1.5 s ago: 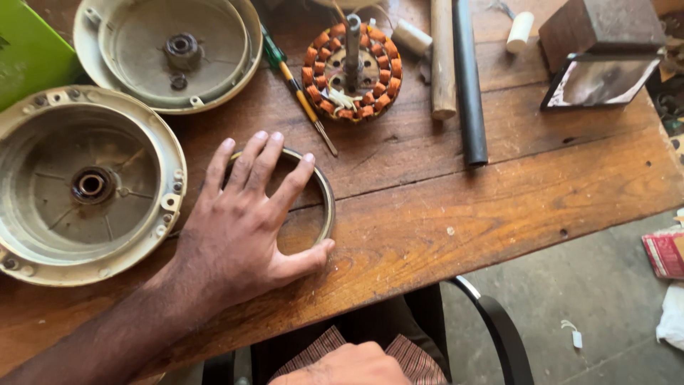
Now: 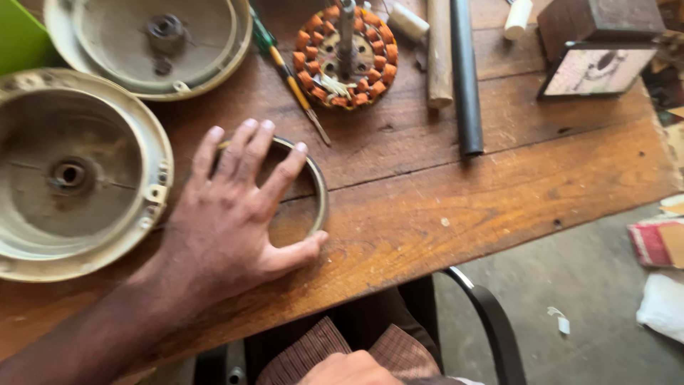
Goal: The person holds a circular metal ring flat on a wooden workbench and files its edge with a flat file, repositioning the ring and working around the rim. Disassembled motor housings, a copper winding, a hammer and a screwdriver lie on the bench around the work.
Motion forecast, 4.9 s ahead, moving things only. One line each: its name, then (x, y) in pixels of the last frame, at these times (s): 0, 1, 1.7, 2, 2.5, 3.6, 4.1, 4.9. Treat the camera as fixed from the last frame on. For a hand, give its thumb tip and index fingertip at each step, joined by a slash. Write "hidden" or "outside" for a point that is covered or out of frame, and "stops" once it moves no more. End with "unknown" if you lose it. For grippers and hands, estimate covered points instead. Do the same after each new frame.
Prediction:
yellow and black flat file blade: hidden (406, 276) (407, 271) (396, 265) (402, 254) (400, 260) (400, 259) (406, 244)
left hand: (318, 244)/(294, 147) (320, 242)/(297, 144) (323, 243)/(306, 146) (321, 241)/(302, 145) (321, 241)/(305, 146) stops
right hand: (339, 380)/(351, 381) (351, 217)/(353, 191) (351, 214)/(359, 201) (344, 210)/(352, 197) (344, 208)/(348, 194) (347, 201)/(352, 190) (347, 206)/(352, 192) (345, 202)/(347, 185)

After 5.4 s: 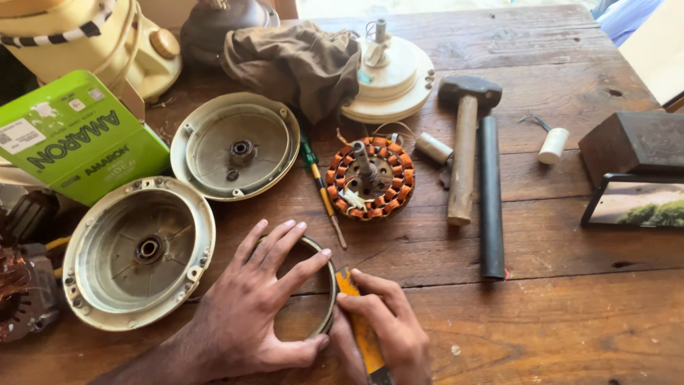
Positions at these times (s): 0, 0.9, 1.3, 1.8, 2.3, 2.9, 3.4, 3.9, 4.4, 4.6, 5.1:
thin metal ring: (282, 289) (282, 288) (291, 267) (281, 262) (270, 256) stops
yellow and black flat file blade: (378, 370) (413, 351) (392, 213) (380, 317) (368, 294) stops
left hand: (320, 341)/(327, 251) (328, 337)/(327, 249) (331, 317)/(334, 232) (328, 304)/(314, 216) (319, 293)/(306, 220) stops
right hand: (339, 314)/(340, 299) (346, 284)/(351, 270) (283, 76)/(300, 75) (305, 242)/(305, 228) (303, 246)/(301, 231) (301, 249)/(300, 236) stops

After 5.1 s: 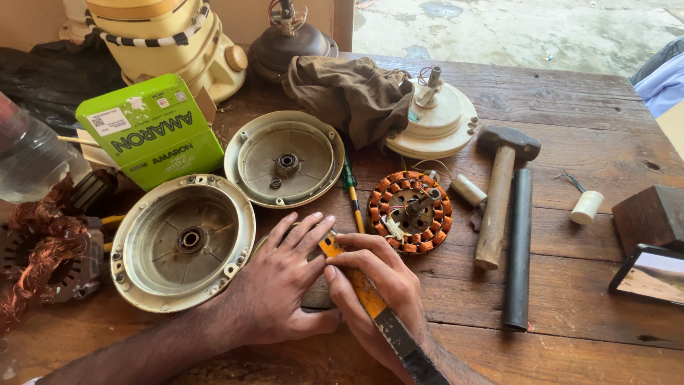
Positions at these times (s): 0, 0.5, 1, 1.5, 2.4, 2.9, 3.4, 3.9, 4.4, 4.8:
yellow and black flat file blade: (391, 328) (394, 329) (393, 329) (394, 329) (429, 366) (427, 365) outside outside (434, 379) (432, 375)
right hand: (332, 272)/(333, 259) (334, 272)/(335, 258) (334, 271)/(334, 259) (336, 271)/(336, 259) (371, 296)/(376, 279) (371, 303)/(376, 289) (366, 314)/(373, 303) (368, 307)/(374, 295) (365, 296)/(371, 286) (366, 298)/(371, 288)

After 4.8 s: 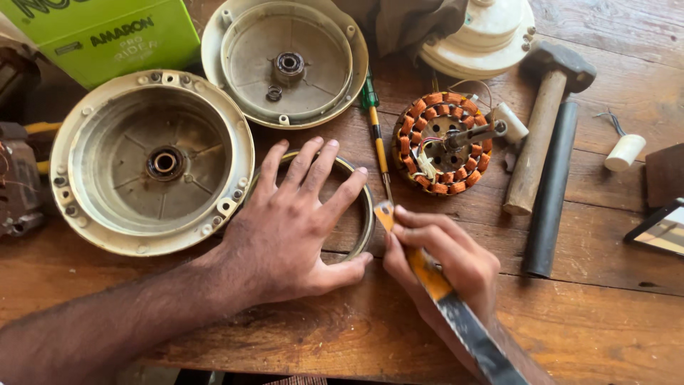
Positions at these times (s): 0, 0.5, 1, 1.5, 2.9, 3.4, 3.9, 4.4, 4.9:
yellow and black flat file blade: (466, 324) (454, 326) (459, 321) (474, 326) (467, 317) (466, 318) (461, 319) (466, 329) (472, 352)
right hand: (390, 239)/(399, 229) (385, 234)/(395, 225) (386, 233)/(396, 227) (386, 230)/(396, 219) (382, 221)/(394, 213) (381, 224)/(393, 214) (381, 220)/(392, 211) (380, 219)/(392, 212) (381, 231)/(395, 221)

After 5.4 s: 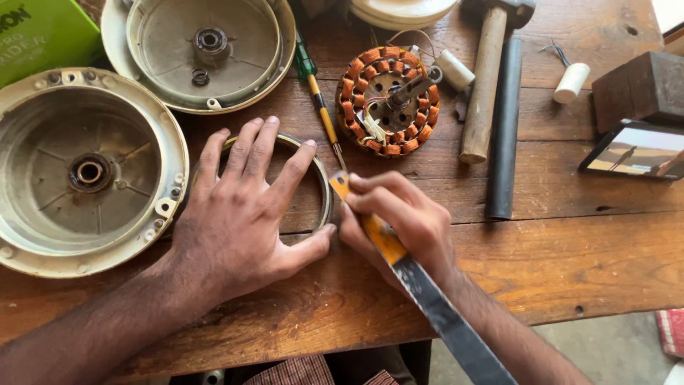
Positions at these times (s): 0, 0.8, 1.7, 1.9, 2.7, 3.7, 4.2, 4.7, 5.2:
yellow and black flat file blade: (434, 305) (439, 301) (440, 290) (439, 287) (442, 295) (436, 291) (433, 296) (432, 291) (428, 289)
right hand: (340, 205)/(350, 194) (344, 211)/(353, 195) (350, 209)/(356, 193) (350, 209)/(357, 193) (353, 213)/(361, 202) (347, 209)/(357, 199) (349, 210)/(359, 200) (346, 207)/(357, 197) (342, 201)/(353, 191)

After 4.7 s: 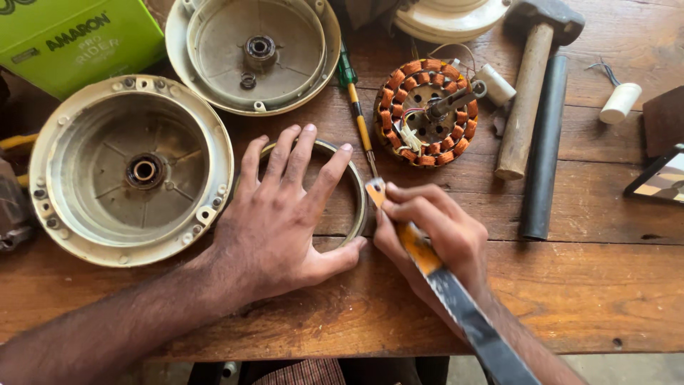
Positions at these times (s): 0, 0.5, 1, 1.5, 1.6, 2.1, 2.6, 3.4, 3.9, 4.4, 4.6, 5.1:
yellow and black flat file blade: (464, 309) (460, 306) (458, 309) (471, 328) (473, 331) (478, 319) (486, 300) (488, 297) (483, 294) (478, 294) (475, 294) (477, 305)
right hand: (380, 216)/(392, 207) (377, 210)/(388, 201) (374, 211)/(386, 199) (375, 216)/(387, 205) (375, 215)/(388, 202) (381, 213)/(391, 204) (379, 204)/(388, 196) (379, 199)/(386, 188) (375, 195)/(384, 185) (372, 198)/(383, 185) stops

